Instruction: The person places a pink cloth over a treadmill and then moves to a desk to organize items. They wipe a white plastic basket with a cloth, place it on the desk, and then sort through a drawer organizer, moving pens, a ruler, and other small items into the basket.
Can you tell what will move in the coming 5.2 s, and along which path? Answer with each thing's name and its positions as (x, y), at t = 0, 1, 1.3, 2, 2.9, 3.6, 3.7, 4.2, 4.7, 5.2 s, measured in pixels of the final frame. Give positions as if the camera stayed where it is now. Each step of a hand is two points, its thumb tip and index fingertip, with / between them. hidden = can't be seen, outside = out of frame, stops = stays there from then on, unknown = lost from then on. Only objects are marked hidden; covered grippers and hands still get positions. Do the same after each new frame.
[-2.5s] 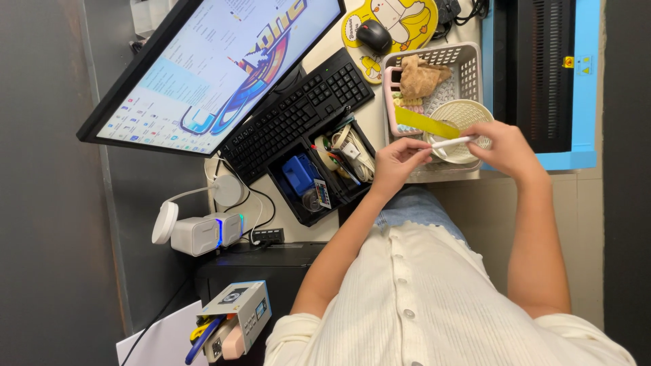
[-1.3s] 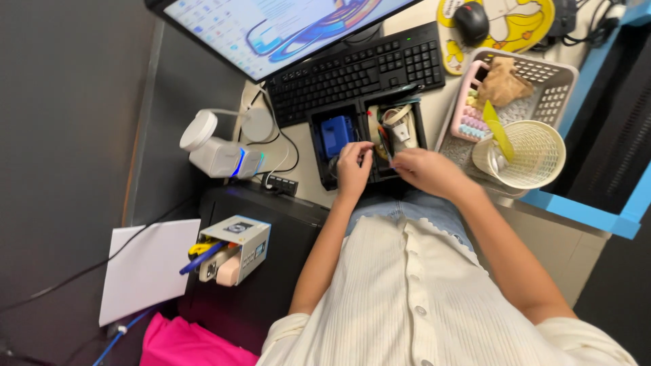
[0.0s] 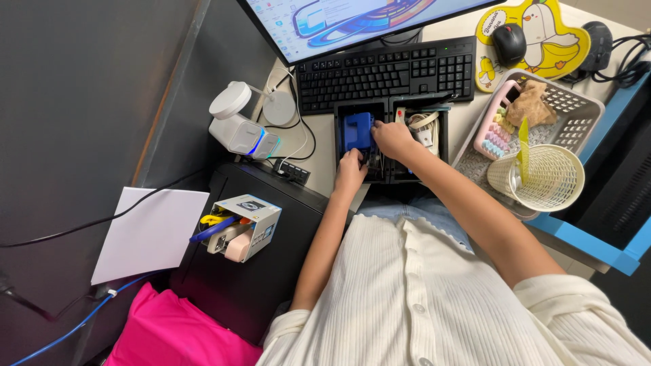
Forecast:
small white remote control: hidden (374, 155) (375, 151) (360, 149) (495, 175) (522, 190) (521, 186) stops
left hand: (362, 164)/(359, 157) (381, 156)/(376, 144) (376, 148)/(372, 145) (364, 151)/(363, 149) (488, 182)/(496, 168) (479, 185)/(486, 181) (463, 179)/(469, 174) (385, 163)/(382, 156) (369, 167)/(370, 153) (362, 165)/(362, 154)
right hand: (382, 137)/(379, 132) (376, 147)/(374, 141) (370, 126)/(372, 128) (376, 137)/(375, 133) (514, 178)/(509, 173) (519, 196)/(520, 194) (520, 192)/(524, 198) (385, 168)/(382, 158) (379, 144)/(378, 134) (382, 149)/(378, 140)

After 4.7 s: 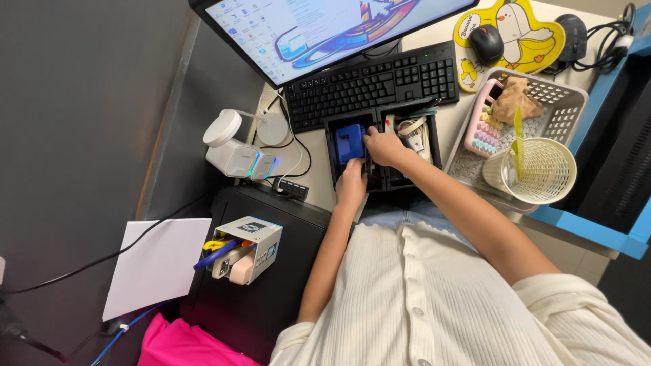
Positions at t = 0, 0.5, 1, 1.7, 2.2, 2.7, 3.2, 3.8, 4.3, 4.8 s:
long clear plastic holder: hidden (370, 163) (375, 163) (400, 153) (401, 152) (409, 146) (412, 130) (410, 139) (412, 137) (427, 126)
round clear plastic piece: hidden hidden hidden hidden (362, 174) (371, 137) (374, 140) (378, 145) (381, 145) (387, 147)
left hand: (365, 173)/(364, 160) (357, 172)/(356, 161) (359, 172)/(353, 162) (369, 166)/(365, 160) (353, 174)/(354, 166) (359, 139)/(373, 138) (379, 137)/(371, 131) (389, 147)/(379, 130) (392, 148)/(384, 131) (394, 149)/(389, 128)
right hand: (372, 150)/(370, 141) (376, 155)/(371, 146) (380, 159)/(380, 153) (411, 152)/(413, 145) (419, 151)/(424, 143) (436, 151)/(431, 136) (435, 160)/(427, 145) (434, 160)/(426, 137) (431, 155)/(429, 141) (442, 144)/(445, 126)

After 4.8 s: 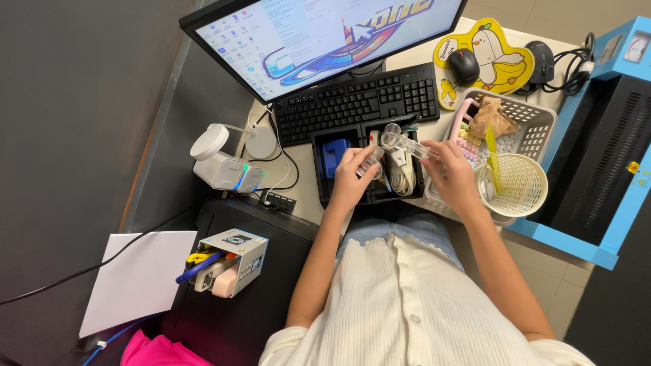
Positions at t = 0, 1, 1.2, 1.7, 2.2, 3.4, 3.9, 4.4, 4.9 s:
long clear plastic holder: (407, 144) (394, 161) (393, 160) (393, 158) (409, 139) (413, 140) (406, 151) (402, 153) (410, 143)
right hand: (421, 161)/(423, 145) (416, 178)/(406, 160) (416, 176)/(404, 159) (415, 173)/(404, 156) (434, 157)/(426, 145) (440, 157)/(425, 156) (434, 163)/(418, 162) (428, 162)/(414, 164) (436, 161)/(420, 160)

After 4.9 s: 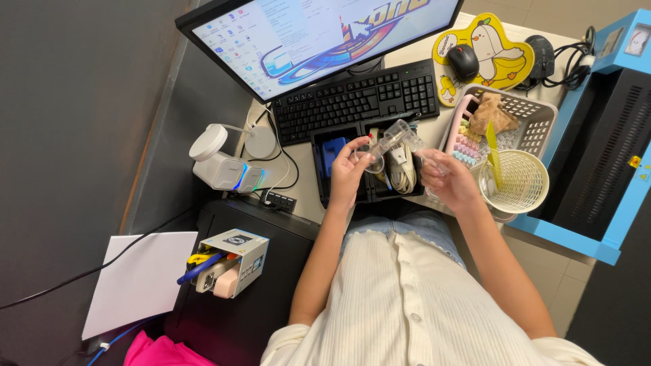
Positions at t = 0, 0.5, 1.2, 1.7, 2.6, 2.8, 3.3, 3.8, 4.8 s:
long clear plastic holder: (410, 139) (393, 142) (399, 151) (453, 163) (508, 180) stops
round clear plastic piece: (371, 158) (368, 154) (380, 158) (433, 162) (495, 180) stops
left hand: (370, 157)/(368, 140) (364, 153)/(363, 140) (386, 161)/(384, 146) (441, 170)/(444, 144) (464, 186)/(472, 173) (464, 187)/(470, 175) (419, 175)/(424, 166) (377, 155)/(368, 137) (378, 163)/(368, 149)
right hand: (436, 157)/(420, 156) (415, 167)/(409, 145) (411, 161)/(412, 141) (470, 173)/(476, 154) (520, 184)/(528, 174) (518, 190)/(528, 173) (461, 183)/(460, 177) (369, 148)/(371, 125) (394, 151)/(396, 143)

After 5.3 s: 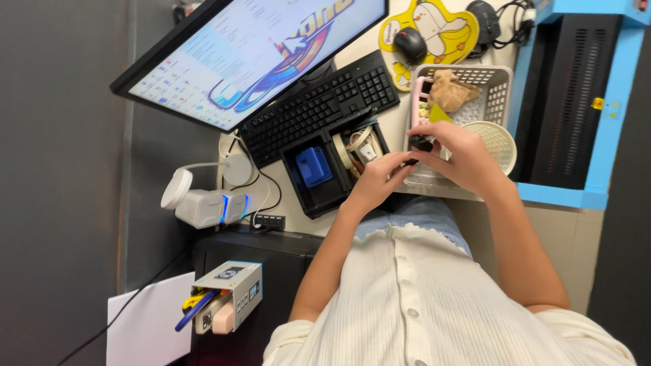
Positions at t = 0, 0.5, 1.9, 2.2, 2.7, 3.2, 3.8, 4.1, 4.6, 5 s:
small black clip-like tool: (420, 143) (505, 117) (478, 140) stops
teal craft knife: hidden hidden (372, 128) (365, 123) (437, 139) (470, 107) (521, 103) (542, 83) outside (639, 80)
clear knife cap: hidden hidden hidden hidden hidden (470, 91) (413, 87) (498, 119) (526, 111) (561, 103)
left hand: (410, 170)/(413, 157) (461, 154)/(467, 145) (381, 127)/(371, 125) (373, 122)/(368, 120) (425, 127)/(418, 123) (512, 115)/(506, 104) (432, 90)/(450, 83) (525, 112)/(514, 121) (543, 113)/(550, 112) (560, 109)/(565, 102)
right hand: (415, 155)/(416, 129) (504, 121)/(508, 106) (443, 172)/(438, 167) (455, 171)/(447, 165) (476, 143)/(462, 119) (497, 135)/(490, 134) (515, 121)/(510, 119) (524, 100)/(521, 100) outside (618, 82)/(625, 77)

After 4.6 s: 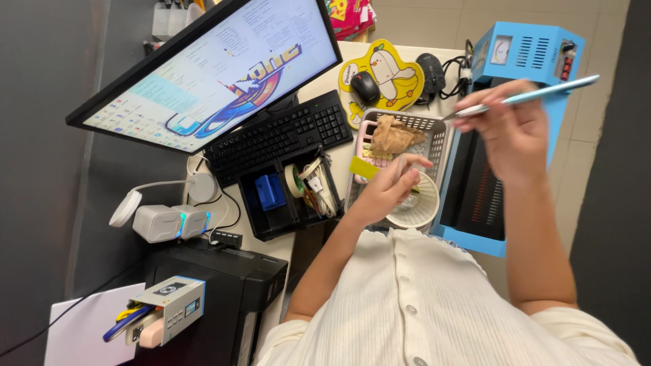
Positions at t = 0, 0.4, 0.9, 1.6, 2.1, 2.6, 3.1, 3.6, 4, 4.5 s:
teal craft knife: (524, 98) (488, 155) (502, 211) (493, 218) (492, 221) (494, 203) (494, 210) (490, 215) (458, 247) (412, 281)
clear knife cap: (407, 169) (414, 170) (421, 192) (419, 197) (419, 194) (417, 195) (416, 199) (412, 209) (383, 244) (346, 285)
left hand: (416, 173)/(429, 171) (409, 177)/(422, 169) (420, 194)/(428, 183) (419, 200)/(424, 188) (417, 198)/(423, 181) (416, 198)/(427, 194) (416, 201)/(423, 193) (406, 208)/(419, 198) (384, 243)/(391, 233) (348, 283)/(344, 273)
right hand: (497, 100)/(492, 100) (460, 158)/(468, 154) (458, 206)/(480, 196) (452, 211)/(477, 200) (449, 209)/(477, 201) (462, 201)/(476, 189) (458, 206)/(475, 197) (447, 218)/(465, 207) (419, 250)/(439, 233) (377, 285)/(395, 268)

